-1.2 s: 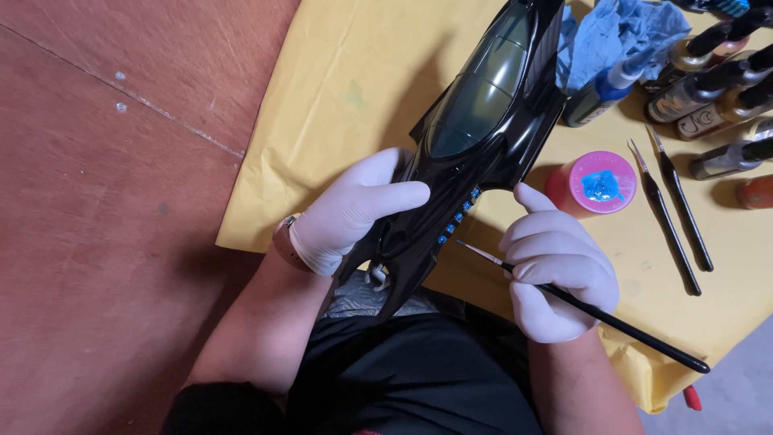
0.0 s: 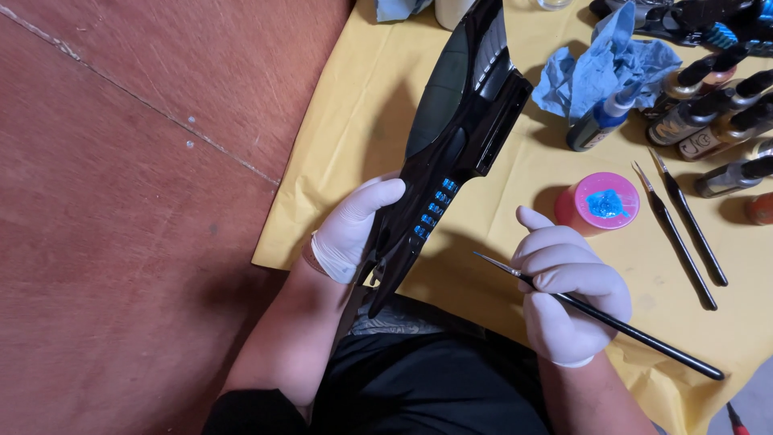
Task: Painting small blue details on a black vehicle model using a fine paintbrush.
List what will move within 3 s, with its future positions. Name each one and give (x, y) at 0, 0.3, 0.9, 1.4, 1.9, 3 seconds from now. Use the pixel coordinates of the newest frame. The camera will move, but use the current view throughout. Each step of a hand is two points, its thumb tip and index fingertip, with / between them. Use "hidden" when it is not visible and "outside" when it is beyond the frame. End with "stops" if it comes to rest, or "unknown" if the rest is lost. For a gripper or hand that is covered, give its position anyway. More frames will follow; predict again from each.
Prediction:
black vehicle model: (449, 151) (462, 157) (453, 176) (448, 181) (450, 185) (456, 187)
long black fine paintbrush: (598, 315) (567, 324) (553, 343) (559, 345) (561, 359) (557, 370)
left hand: (402, 185)/(439, 178) (414, 204)/(451, 195) (413, 225)/(456, 216) (412, 229)/(459, 212) (417, 233)/(458, 208) (419, 235)/(460, 209)
right hand: (531, 287)/(543, 289) (509, 310)/(517, 302) (497, 324)/(509, 320) (492, 316)/(503, 313) (494, 314)/(499, 316) (485, 311)/(492, 313)

